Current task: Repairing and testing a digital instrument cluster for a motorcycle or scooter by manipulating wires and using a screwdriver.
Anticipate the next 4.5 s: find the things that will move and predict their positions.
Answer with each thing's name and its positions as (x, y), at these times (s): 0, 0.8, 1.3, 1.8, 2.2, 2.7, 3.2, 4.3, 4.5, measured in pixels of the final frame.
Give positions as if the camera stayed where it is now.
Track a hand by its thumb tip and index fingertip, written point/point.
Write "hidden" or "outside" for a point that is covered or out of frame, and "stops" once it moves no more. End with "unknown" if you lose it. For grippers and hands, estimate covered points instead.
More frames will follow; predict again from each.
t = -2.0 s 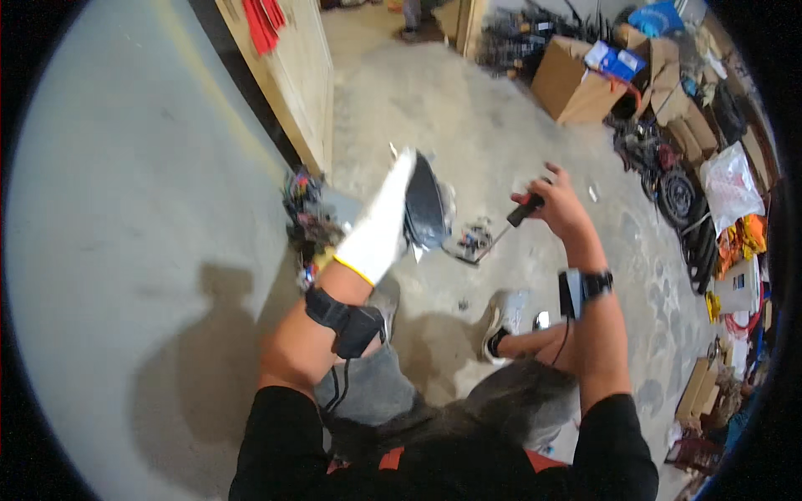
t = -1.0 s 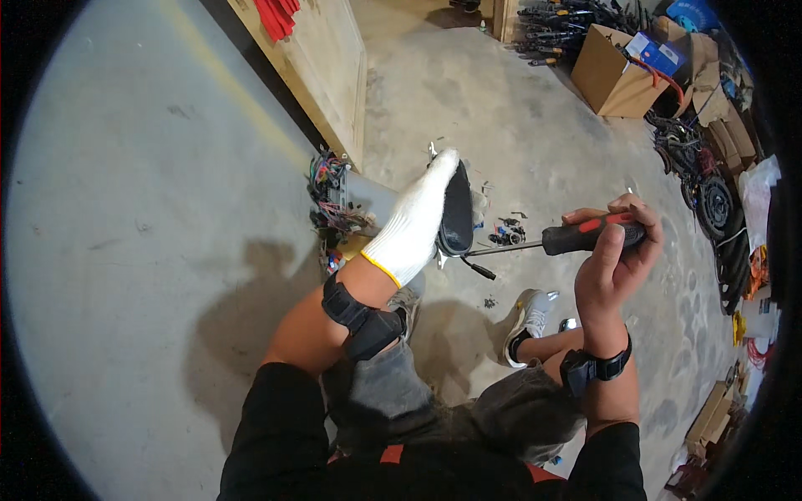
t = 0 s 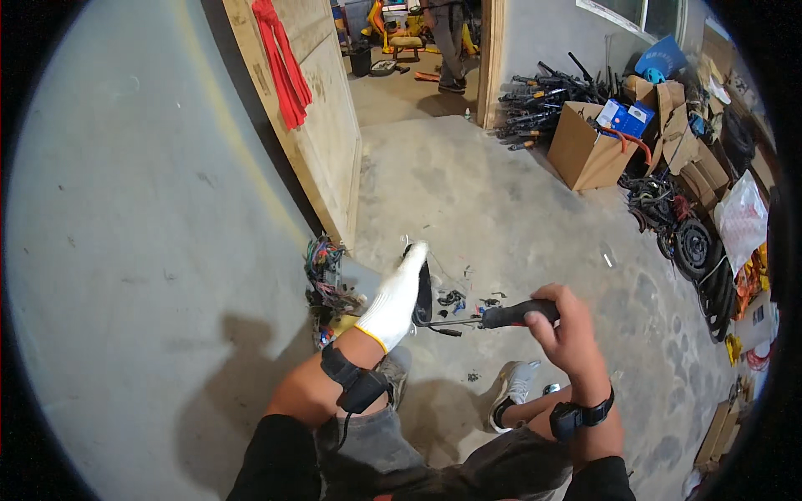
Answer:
black and red screwdriver: (493, 318) (494, 317) (497, 315) (498, 315) (489, 310) (490, 305) (498, 298) stops
left hand: (421, 247)/(429, 262) (418, 245)/(425, 262) (422, 244)/(429, 262) (421, 242)/(428, 260) (409, 241)/(418, 253) (410, 237)/(420, 257) stops
right hand: (527, 315)/(537, 299) (527, 313)/(536, 287) (531, 323)/(540, 288) (532, 317)/(542, 283) (523, 305)/(529, 283) (527, 295)/(532, 281) (534, 282)/(534, 269) (534, 296)/(540, 269) (535, 296)/(540, 272)

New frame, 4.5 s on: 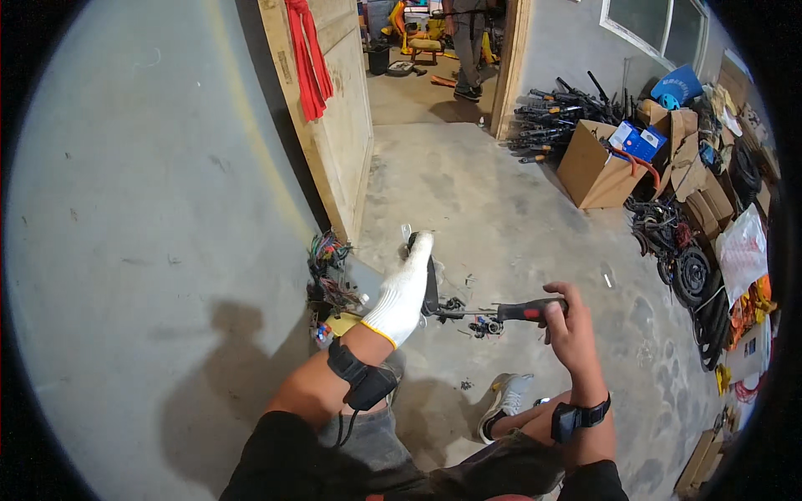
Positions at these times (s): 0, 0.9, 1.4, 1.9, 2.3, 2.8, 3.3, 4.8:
black oval instrument cluster with cable: (430, 279) (432, 278) (433, 282) (438, 283) (442, 282) (451, 290) (451, 285) (404, 293)
black and red screwdriver: (506, 312) (513, 310) (516, 313) (530, 313) (556, 330) hidden hidden (461, 414)
left hand: (429, 238)/(435, 260) (426, 237)/(434, 247) (429, 243)/(437, 257) (430, 235)/(443, 251) (434, 234)/(446, 249) (438, 244)/(449, 261) (444, 242)/(453, 256) (401, 257)/(411, 266)
right hand: (544, 310)/(550, 288) (546, 308)/(555, 286) (544, 310)/(557, 288) (566, 302)/(577, 288) (592, 283)/(589, 283) (461, 329)/(469, 321) (467, 327)/(471, 319) (469, 388)/(465, 395)

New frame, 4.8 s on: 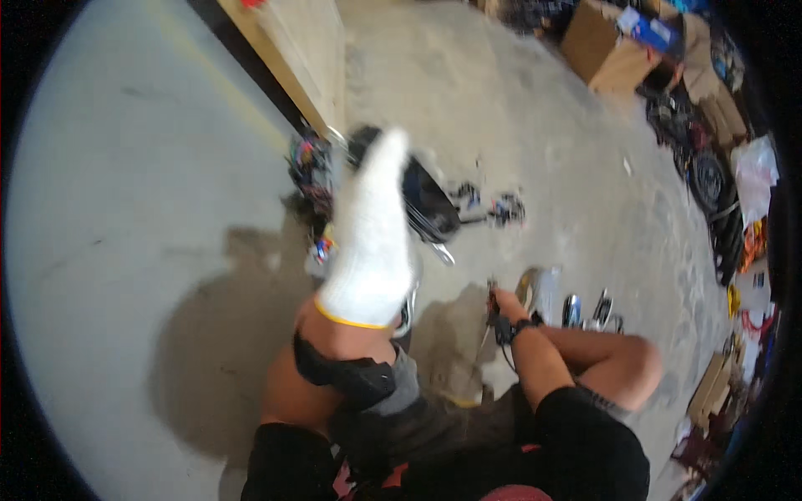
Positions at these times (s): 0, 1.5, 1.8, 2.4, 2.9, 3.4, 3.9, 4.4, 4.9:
black oval instrument cluster with cable: (417, 190) (485, 229) (489, 257) (494, 259) (486, 244) (493, 244) (452, 237) stops
black and red screwdriver: (490, 318) (626, 283) (597, 260) (599, 250) (593, 265) (593, 259) (535, 249) stops
left hand: (405, 138)/(422, 150) (491, 181)/(506, 187) (492, 216)/(498, 214) (494, 236)/(503, 242) (479, 210)/(496, 217) (495, 210)/(507, 216) (458, 211)/(459, 215) (457, 215)/(453, 219) (464, 213)/(459, 223)
right hand: (495, 289)/(492, 297) (701, 226)/(697, 216) (658, 223)/(651, 210) (649, 234)/(645, 227) (647, 264)/(662, 247) (646, 250)/(656, 238) (584, 237)/(580, 241) (571, 257)/(575, 238) (568, 253)/(570, 240)

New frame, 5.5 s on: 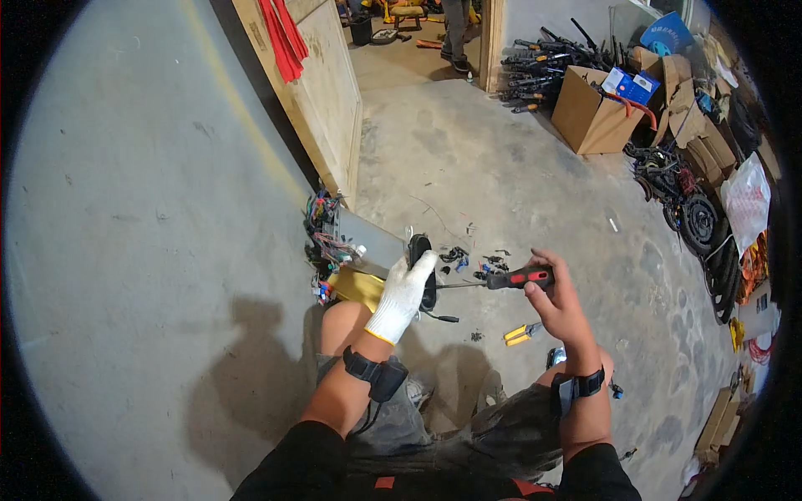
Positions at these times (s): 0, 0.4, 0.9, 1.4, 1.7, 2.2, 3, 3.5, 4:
black and red screwdriver: (496, 281) (500, 282) (502, 286) (497, 289) (495, 291) (494, 288) (494, 292) (500, 290) (525, 309)
right hand: (531, 277)/(534, 254) (536, 285)/(539, 259) (533, 282)/(536, 258) (523, 289)/(530, 257) (522, 293)/(530, 267) (523, 292)/(533, 266) (528, 288)/(534, 267) (527, 290)/(537, 267) (536, 279)/(532, 273)

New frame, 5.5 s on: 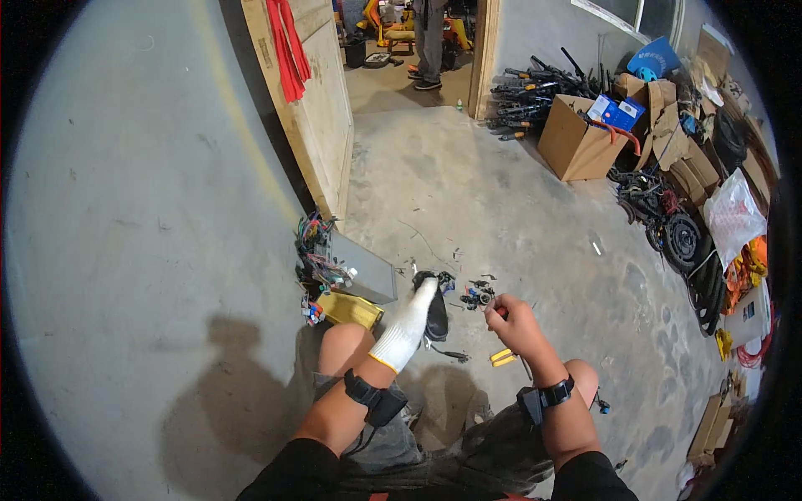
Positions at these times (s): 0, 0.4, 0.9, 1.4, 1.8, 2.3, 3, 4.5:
black oval instrument cluster with cable: (435, 308) (421, 291) (384, 309) (397, 297) (420, 301) (419, 306) (419, 308) (401, 302)
black and red screwdriver: hidden (496, 356) (471, 392) (495, 323) (500, 290) (502, 297) (490, 296) (463, 299)
left hand: (432, 279)/(439, 294) (405, 264)/(415, 271) (367, 278)/(382, 286) (394, 275)/(404, 272) (425, 296)/(431, 267) (428, 300)/(427, 280) (430, 300)/(426, 290) (410, 277)/(410, 282)
right hand: (487, 310)/(491, 312) (488, 328)/(488, 332) (471, 363)/(470, 369) (499, 286)/(502, 290) (530, 271)/(536, 263) (541, 300)/(553, 293) (513, 300)/(526, 284) (488, 310)/(493, 293)

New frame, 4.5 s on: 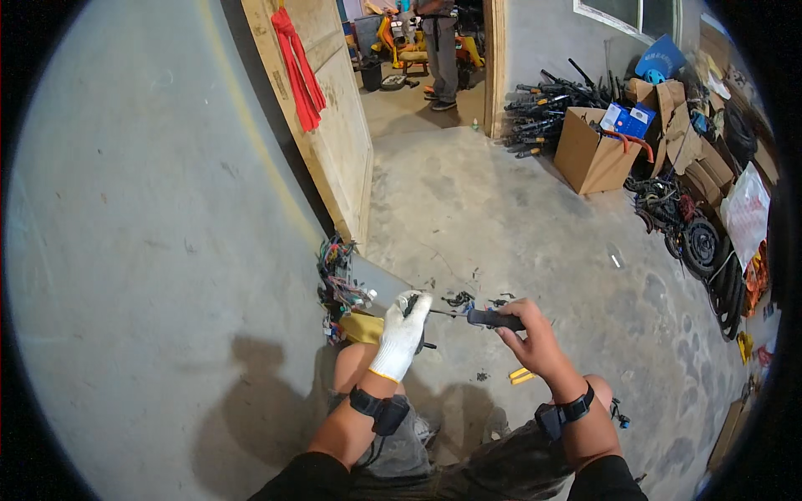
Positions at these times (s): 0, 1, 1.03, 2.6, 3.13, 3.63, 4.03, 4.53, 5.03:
left hand: (425, 297)/(426, 301) (411, 292)/(423, 306) (412, 292)/(423, 306) (389, 289)/(412, 295) (392, 288)/(412, 293) unknown
right hand: (500, 328)/(505, 310) (504, 332)/(509, 310) (503, 332)/(509, 310) (510, 338)/(520, 309) (513, 336)/(527, 298) (502, 342)/(513, 309) (505, 332)/(516, 301) (507, 332)/(518, 299) (508, 327)/(524, 292)

